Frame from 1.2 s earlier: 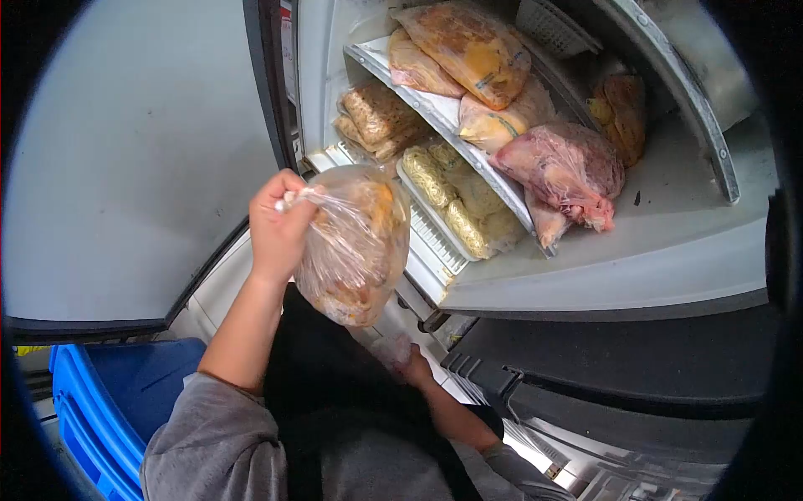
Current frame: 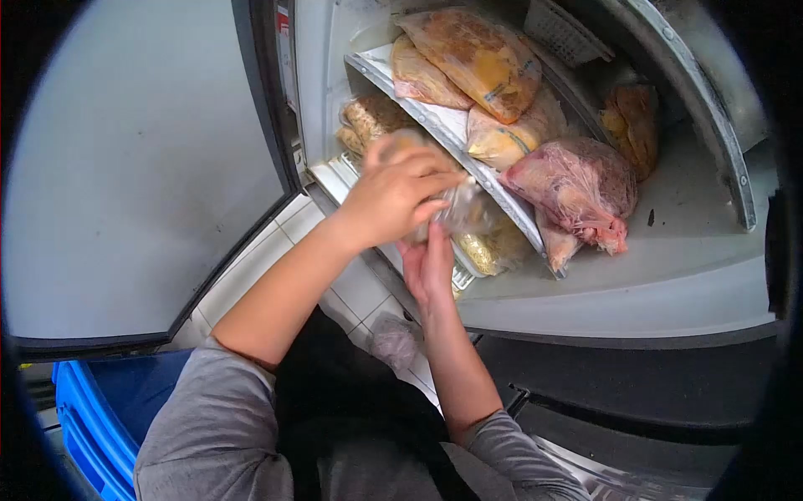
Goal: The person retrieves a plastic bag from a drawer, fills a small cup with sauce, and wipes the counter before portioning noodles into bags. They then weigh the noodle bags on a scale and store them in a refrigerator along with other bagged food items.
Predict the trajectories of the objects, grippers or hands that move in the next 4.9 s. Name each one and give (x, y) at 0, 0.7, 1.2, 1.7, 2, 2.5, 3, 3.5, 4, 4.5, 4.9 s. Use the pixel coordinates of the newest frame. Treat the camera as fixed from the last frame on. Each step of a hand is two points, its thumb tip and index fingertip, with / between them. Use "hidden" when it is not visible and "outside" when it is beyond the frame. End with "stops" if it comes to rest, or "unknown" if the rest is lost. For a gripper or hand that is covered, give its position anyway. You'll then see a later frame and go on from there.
clear bag of brown meat: (424, 185) (453, 164) (443, 166) (424, 159) (424, 159) (424, 159) hidden hidden hidden hidden hidden
small bag of pink meat: (394, 339) (391, 337) (385, 356) (372, 375) (659, 211) hidden hidden hidden hidden hidden hidden
gray refrigerator door: (136, 188) (136, 188) (136, 188) (136, 188) (136, 188) hidden hidden outside hidden hidden hidden
left hand: (438, 211)/(447, 183) (424, 183)/(408, 151) (425, 191)/(414, 156) (293, 245)/(248, 211) unknown
right hand: (433, 217)/(426, 204) (385, 345)/(393, 328) (377, 366)/(400, 340) (377, 369)/(390, 364) (546, 238)/(555, 214) (577, 134)/(625, 84) outside outside outside (711, 413)/(710, 410) (675, 436)/(672, 436)

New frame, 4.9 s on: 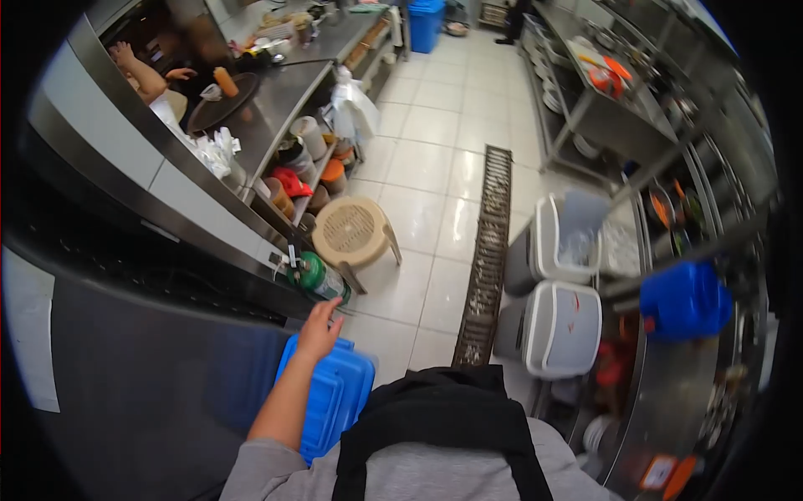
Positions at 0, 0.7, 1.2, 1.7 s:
thin white plastic bag: (354, 110) (354, 110) (351, 111) (353, 136)
left hand: (342, 321)/(340, 302) (350, 318)/(330, 322) (314, 84)/(308, 74) (311, 97)/(302, 84)
right hand: (520, 431)/(523, 427) (445, 97)/(444, 91) (354, 95)/(355, 97) (315, 102)/(310, 102)

